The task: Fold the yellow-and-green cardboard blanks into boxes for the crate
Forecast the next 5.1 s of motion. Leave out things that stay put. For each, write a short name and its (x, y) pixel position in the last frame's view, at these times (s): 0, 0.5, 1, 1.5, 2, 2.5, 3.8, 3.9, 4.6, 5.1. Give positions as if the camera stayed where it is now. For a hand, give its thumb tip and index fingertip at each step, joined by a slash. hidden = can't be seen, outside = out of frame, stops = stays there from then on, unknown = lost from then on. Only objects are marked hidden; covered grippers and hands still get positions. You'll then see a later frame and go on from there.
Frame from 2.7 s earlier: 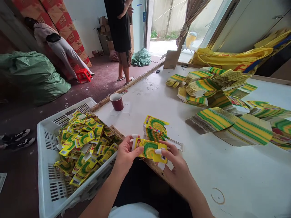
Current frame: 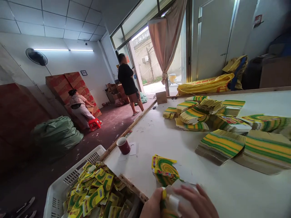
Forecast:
yellow-and-green cardboard box: (169, 204) (173, 210) outside (182, 214) (155, 195) hidden hidden hidden hidden hidden
yellow-and-green cardboard box: (165, 168) (165, 168) (165, 168) (165, 168) (165, 168) (166, 166) (167, 208) (170, 209) outside outside

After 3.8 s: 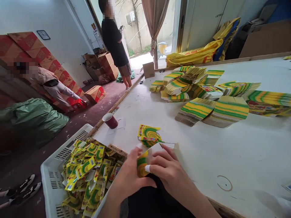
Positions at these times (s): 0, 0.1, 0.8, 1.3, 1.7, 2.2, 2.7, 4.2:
yellow-and-green cardboard box: (146, 162) (149, 161) (153, 167) (155, 169) (122, 155) hidden hidden hidden
yellow-and-green cardboard box: (150, 134) (150, 134) (150, 134) (150, 134) (150, 134) (147, 135) (128, 158) (151, 171)
left hand: (153, 180)/(142, 149) (156, 174)/(149, 154) (158, 176)/(153, 157) (154, 181)/(149, 156) (129, 160)/(119, 149) (140, 160)/(132, 144) (110, 164)/(128, 149) (159, 178)/(153, 160)
right hand: (156, 164)/(148, 171) (156, 164)/(151, 153) (152, 167)/(148, 148) (165, 179)/(153, 180) (158, 150)/(155, 139) (162, 148)/(155, 136) (139, 174)/(135, 162) (155, 174)/(144, 157)

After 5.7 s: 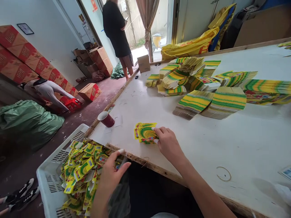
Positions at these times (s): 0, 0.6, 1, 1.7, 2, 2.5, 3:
yellow-and-green cardboard box: (146, 131) (125, 161) (135, 157) (148, 164) (157, 174) (148, 167) (149, 162)
left hand: (127, 161)/(121, 151) (104, 164)/(126, 149) unknown
right hand: (161, 139)/(151, 132) (143, 180)/(138, 164) (150, 167)/(143, 160) (158, 167)/(161, 143) (155, 163)/(147, 150) (159, 171)/(143, 169) (158, 166)/(151, 160)

